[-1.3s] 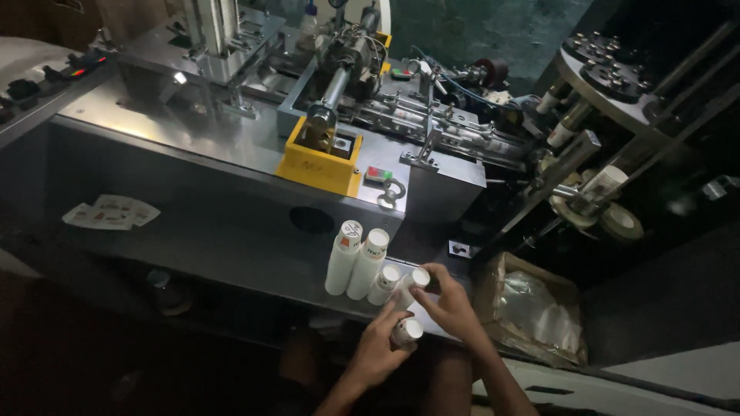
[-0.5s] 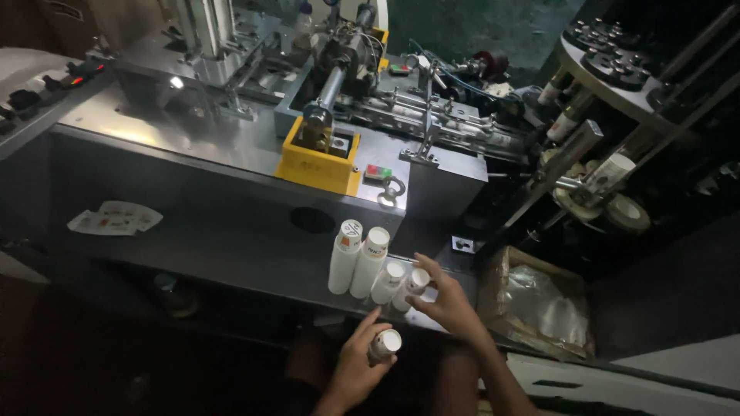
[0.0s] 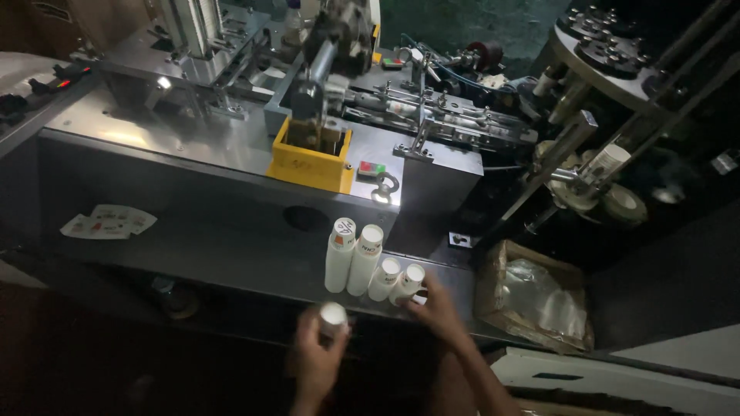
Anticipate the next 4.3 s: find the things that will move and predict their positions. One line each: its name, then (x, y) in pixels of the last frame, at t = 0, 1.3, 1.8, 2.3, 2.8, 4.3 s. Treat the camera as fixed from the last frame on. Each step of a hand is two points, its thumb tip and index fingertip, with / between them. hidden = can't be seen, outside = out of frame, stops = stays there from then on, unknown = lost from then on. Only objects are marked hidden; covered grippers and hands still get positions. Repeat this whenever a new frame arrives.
small stack of white paper cups: (332, 320) (284, 257) stops
short stack of white paper cups: (407, 285) (396, 247) (396, 247) (396, 247) (396, 247) (383, 255)
clear plastic sleeve bag: hidden (544, 272) (552, 262) (450, 308) (424, 308) (396, 277)
left hand: (346, 325)/(330, 304) (444, 336)/(442, 320) (548, 247)/(544, 246) unknown
right hand: (400, 302)/(406, 273) (547, 278)/(554, 280) (565, 264)/(567, 259) (545, 295)/(550, 294) (421, 352)/(419, 327) (395, 264)/(390, 260)

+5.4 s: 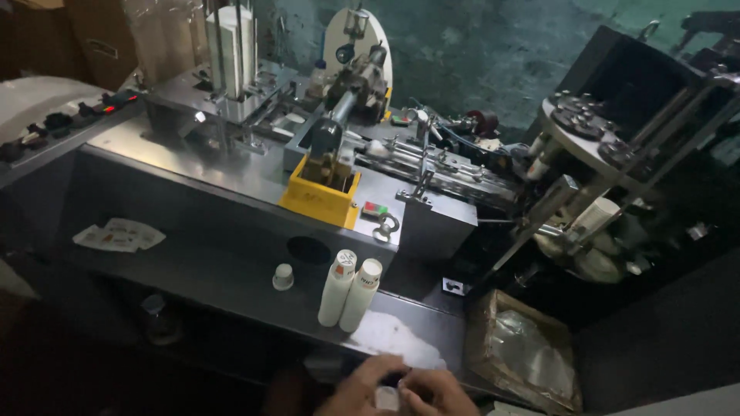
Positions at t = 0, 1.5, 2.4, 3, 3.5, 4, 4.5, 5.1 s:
stack of white paper cups: (387, 401) (398, 406) (399, 402) outside outside outside outside outside
clear plastic sleeve bag: (387, 401) (397, 406) (398, 403) outside outside outside outside outside
left hand: (402, 410)/(397, 357) (398, 391)/(398, 385) (405, 407)/(416, 390) (405, 404)/(410, 393) (393, 402)/(396, 381) (406, 404)/(400, 370) (409, 405)/(411, 400) (374, 393)/(375, 391)
right hand: (407, 394)/(408, 396) (416, 395)/(417, 389) (411, 412)/(415, 405) (411, 407)/(406, 398) (407, 415)/(409, 413) (417, 410)/(426, 409) outside/(405, 399) outside

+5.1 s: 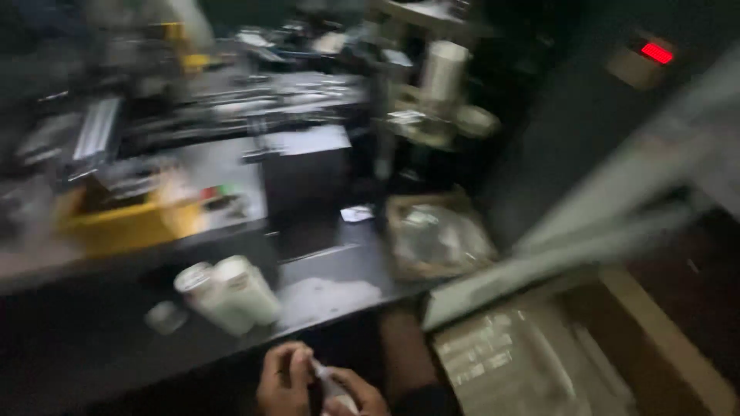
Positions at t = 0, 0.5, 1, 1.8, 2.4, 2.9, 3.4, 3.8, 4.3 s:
stack of white paper cups: (335, 393) (348, 407) (376, 401) (481, 399) stops
clear plastic sleeve bag: (331, 386) (348, 407) (376, 401) (481, 399) stops
wrapped sleeve of paper cups: hidden (573, 346) (573, 346) (573, 346) (555, 339) (522, 321) (520, 309) hidden hidden
pair of wrapped cup sleeves: hidden outside outside outside outside outside outside outside (569, 372)
right hand: (335, 395)/(329, 371) (380, 398)/(376, 388) (423, 398)/(427, 355) (528, 383)/(557, 384) (522, 362)/(557, 386) (498, 354)/(520, 361) (500, 335)/(521, 323) (496, 353)/(515, 339) (528, 369)/(538, 344)

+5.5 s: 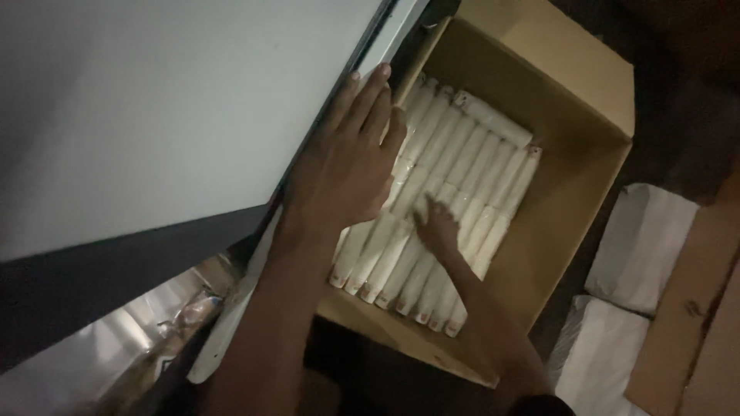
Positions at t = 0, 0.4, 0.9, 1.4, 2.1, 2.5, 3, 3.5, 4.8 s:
wrapped sleeve of paper cups: (493, 119) (493, 119) (503, 131) (475, 177) (363, 256) (356, 256) hidden hidden hidden
left hand: (387, 165)/(391, 108) (386, 170)/(389, 116) (380, 168)/(394, 120) (381, 166)/(392, 116) (395, 172)/(394, 112) (390, 173)/(396, 113) (388, 179)/(399, 111) (399, 172)/(405, 108) (393, 179)/(397, 113)
right hand: (414, 210)/(430, 193) (438, 157)/(465, 129) (473, 139)/(497, 120) (468, 184)/(467, 161) (342, 248)/(338, 224) (344, 243)/(343, 226) (349, 226)/(362, 187) (327, 247)/(340, 212) (399, 246)/(417, 225)

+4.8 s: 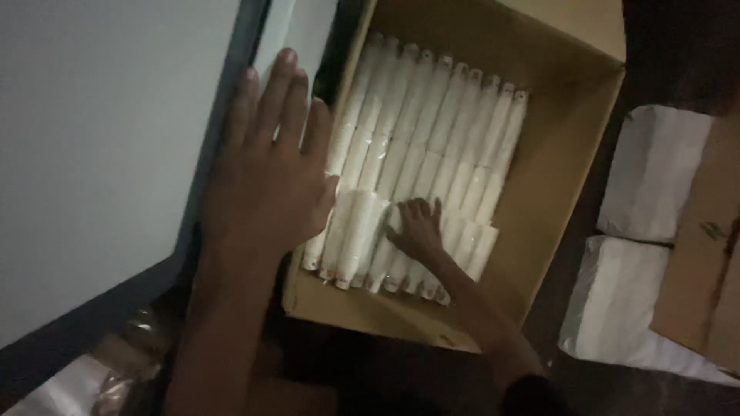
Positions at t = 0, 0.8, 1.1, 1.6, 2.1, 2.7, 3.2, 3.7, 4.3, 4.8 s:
left hand: (332, 175)/(314, 101) (335, 169)/(322, 97) (342, 175)/(325, 98) (349, 174)/(335, 96) (350, 174)/(331, 96) (351, 170)/(336, 94) (348, 172)/(329, 101) (346, 174)/(326, 98) (341, 171)/(328, 95) (344, 176)/(327, 96)
right hand: (385, 226)/(400, 200) (334, 261)/(333, 222) (333, 266)/(335, 219) (329, 207)/(336, 183) (307, 250)/(326, 200) (327, 273)/(340, 222) (350, 271)/(358, 224) (348, 220)/(365, 193) (381, 208)/(401, 182) (402, 231)/(425, 211)

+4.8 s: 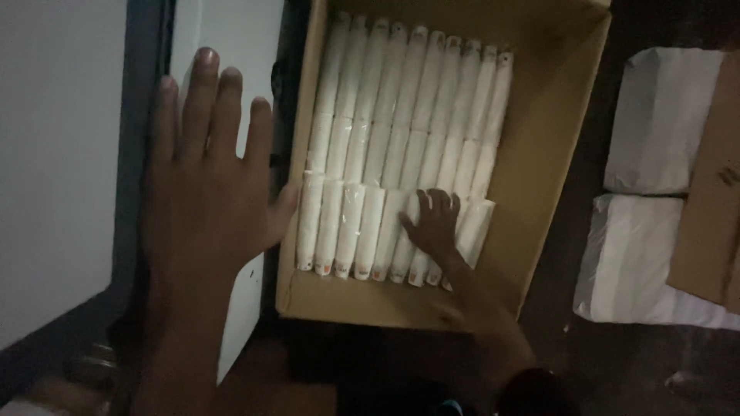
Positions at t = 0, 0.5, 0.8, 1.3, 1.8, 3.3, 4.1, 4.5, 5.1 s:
left hand: (299, 184)/(257, 106) (299, 185)/(257, 108) (303, 177)/(261, 105) (369, 244)/(383, 194) (368, 276)/(380, 225) (343, 270)/(365, 208) (357, 248)/(382, 204) (360, 269)/(384, 210) (358, 233)/(375, 215)
right hand: (402, 218)/(421, 193) (409, 225)/(436, 196) (408, 230)/(434, 197) (406, 260)/(407, 218) (421, 271)/(419, 228) (420, 271)/(415, 226) (388, 277)/(390, 225) (384, 274)/(382, 223) (378, 279)/(374, 227)

